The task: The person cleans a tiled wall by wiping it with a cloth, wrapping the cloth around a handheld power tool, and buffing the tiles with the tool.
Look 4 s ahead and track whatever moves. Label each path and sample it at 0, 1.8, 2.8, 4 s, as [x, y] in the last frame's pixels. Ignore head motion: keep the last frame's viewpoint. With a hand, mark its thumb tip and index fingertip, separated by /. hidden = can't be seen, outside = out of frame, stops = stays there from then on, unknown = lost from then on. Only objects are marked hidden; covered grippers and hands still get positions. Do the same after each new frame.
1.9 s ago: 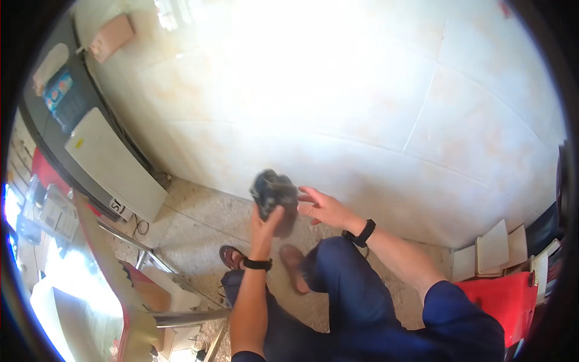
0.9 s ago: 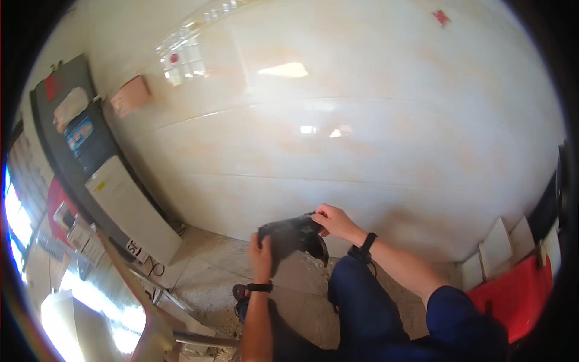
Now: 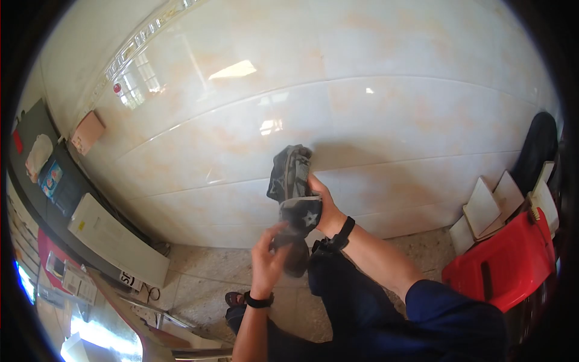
dark grey patterned cloth: [295, 195] [335, 134] [291, 51] [262, 110]
left hand: [290, 243]/[285, 229] [249, 225]/[252, 226] [229, 235]/[232, 236] [221, 237]/[223, 238]
right hand: [297, 175]/[287, 169] [346, 96]/[320, 95] [275, 24]/[257, 13] [255, 88]/[251, 78]

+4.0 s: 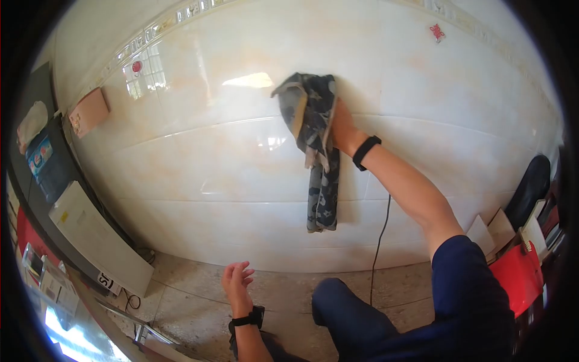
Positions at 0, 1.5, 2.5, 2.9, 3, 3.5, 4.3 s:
dark grey patterned cloth: [313, 131] [262, 120] [267, 132] [407, 112] [418, 123] [360, 165] [341, 152]
left hand: [238, 262]/[239, 263] [237, 265]/[239, 266] [239, 262]/[240, 263] [228, 272]/[229, 271] [220, 275]/[222, 274] [229, 272]/[231, 272] [241, 263]/[241, 263]
right hand: [311, 107]/[306, 94] [269, 110]/[263, 99] [289, 112]/[287, 107] [407, 72]/[407, 54] [406, 84]/[408, 66] [359, 150]/[353, 135] [346, 138]/[341, 129]

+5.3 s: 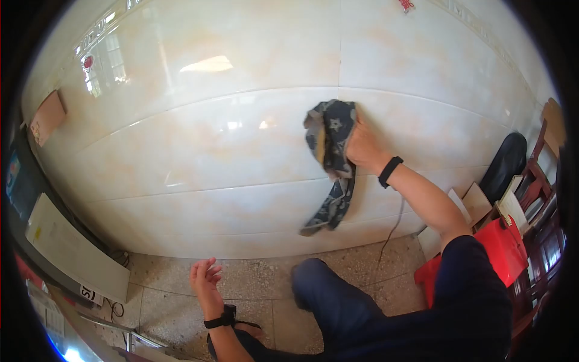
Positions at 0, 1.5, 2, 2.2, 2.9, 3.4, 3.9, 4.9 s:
dark grey patterned cloth: [332, 149] [331, 127] [324, 116] [323, 119] [288, 48] [309, 147] [300, 183] hidden
left hand: [202, 258]/[205, 260] [205, 256]/[207, 256] [203, 263]/[204, 262] [207, 260]/[208, 259] [153, 288]/[156, 287] outside outside [256, 330]/[254, 332]
right hand: [330, 135]/[321, 117] [335, 108]/[330, 94] [328, 101]/[323, 82] [321, 105]/[316, 85] [285, 15]/outside [276, 34]/[281, 29] [275, 119]/[278, 110] [295, 302]/[294, 298]

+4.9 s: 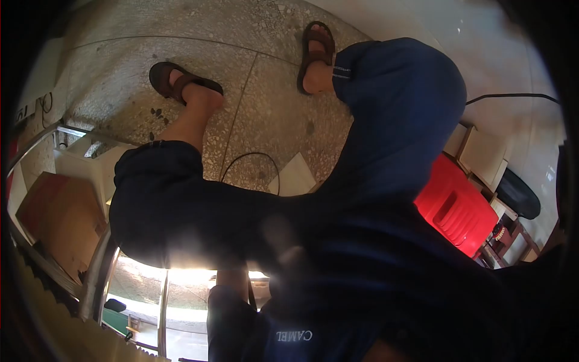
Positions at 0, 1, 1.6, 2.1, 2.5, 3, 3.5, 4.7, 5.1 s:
left hand: [213, 95]/[207, 98] [271, 185]/[268, 181] [205, 178]/[203, 177] [156, 146]/[157, 149] [140, 159]/[142, 162] [145, 179]/[148, 182] [134, 236]/[142, 234] unknown
right hand: [311, 84]/[312, 74] [298, 74]/[297, 63] unknown

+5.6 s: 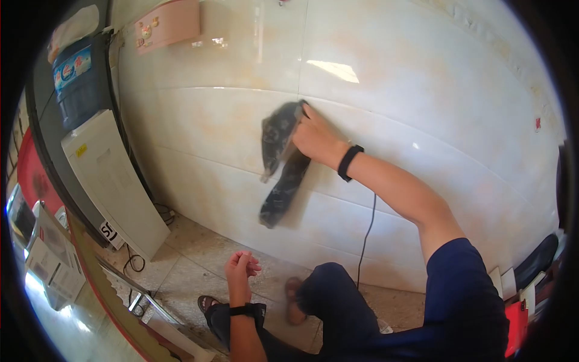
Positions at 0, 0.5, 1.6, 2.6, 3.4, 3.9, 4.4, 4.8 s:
dark grey patterned cloth: [282, 149] [267, 140] [314, 122] [339, 64] [435, 71] [292, 46] [237, 47] [241, 106]
left hand: [247, 250]/[249, 253] [241, 254]/[244, 257] [244, 253]/[247, 256] [246, 253]/[246, 256] [241, 256]/[243, 257] [235, 258]/[237, 258] [217, 264]/[221, 264] [189, 272]/[193, 273]
right hand: [306, 138]/[304, 136] [275, 123]/[277, 123] [321, 102]/[320, 98] [344, 57]/[343, 47] [434, 41]/[437, 43] [290, 53]/[291, 30] [223, 56]/[226, 34] [221, 60]/[220, 55]

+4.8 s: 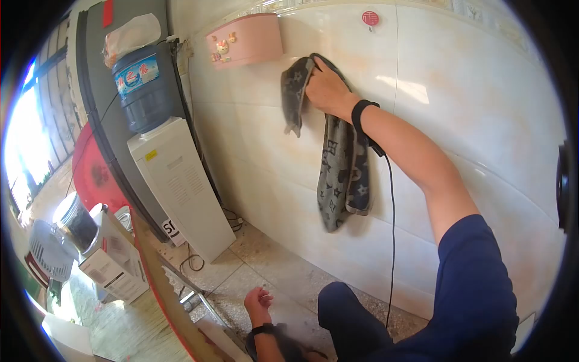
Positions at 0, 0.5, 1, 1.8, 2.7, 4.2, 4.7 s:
dark grey patterned cloth: [330, 136] [311, 89] [328, 84] [341, 96] [346, 155] [349, 196] [421, 239]
left hand: [255, 288]/[259, 288] [252, 290]/[254, 290] [249, 293]/[251, 293] [248, 290]/[251, 291] [248, 290]/[251, 291] [270, 287]/[273, 287] [291, 282]/[293, 282]
right hand: [309, 85]/[306, 79] [301, 40]/[301, 34] [303, 25]/[303, 18] [341, 49]/[341, 43] [354, 120]/[352, 110] [344, 166]/[341, 157] [448, 223]/[446, 213]

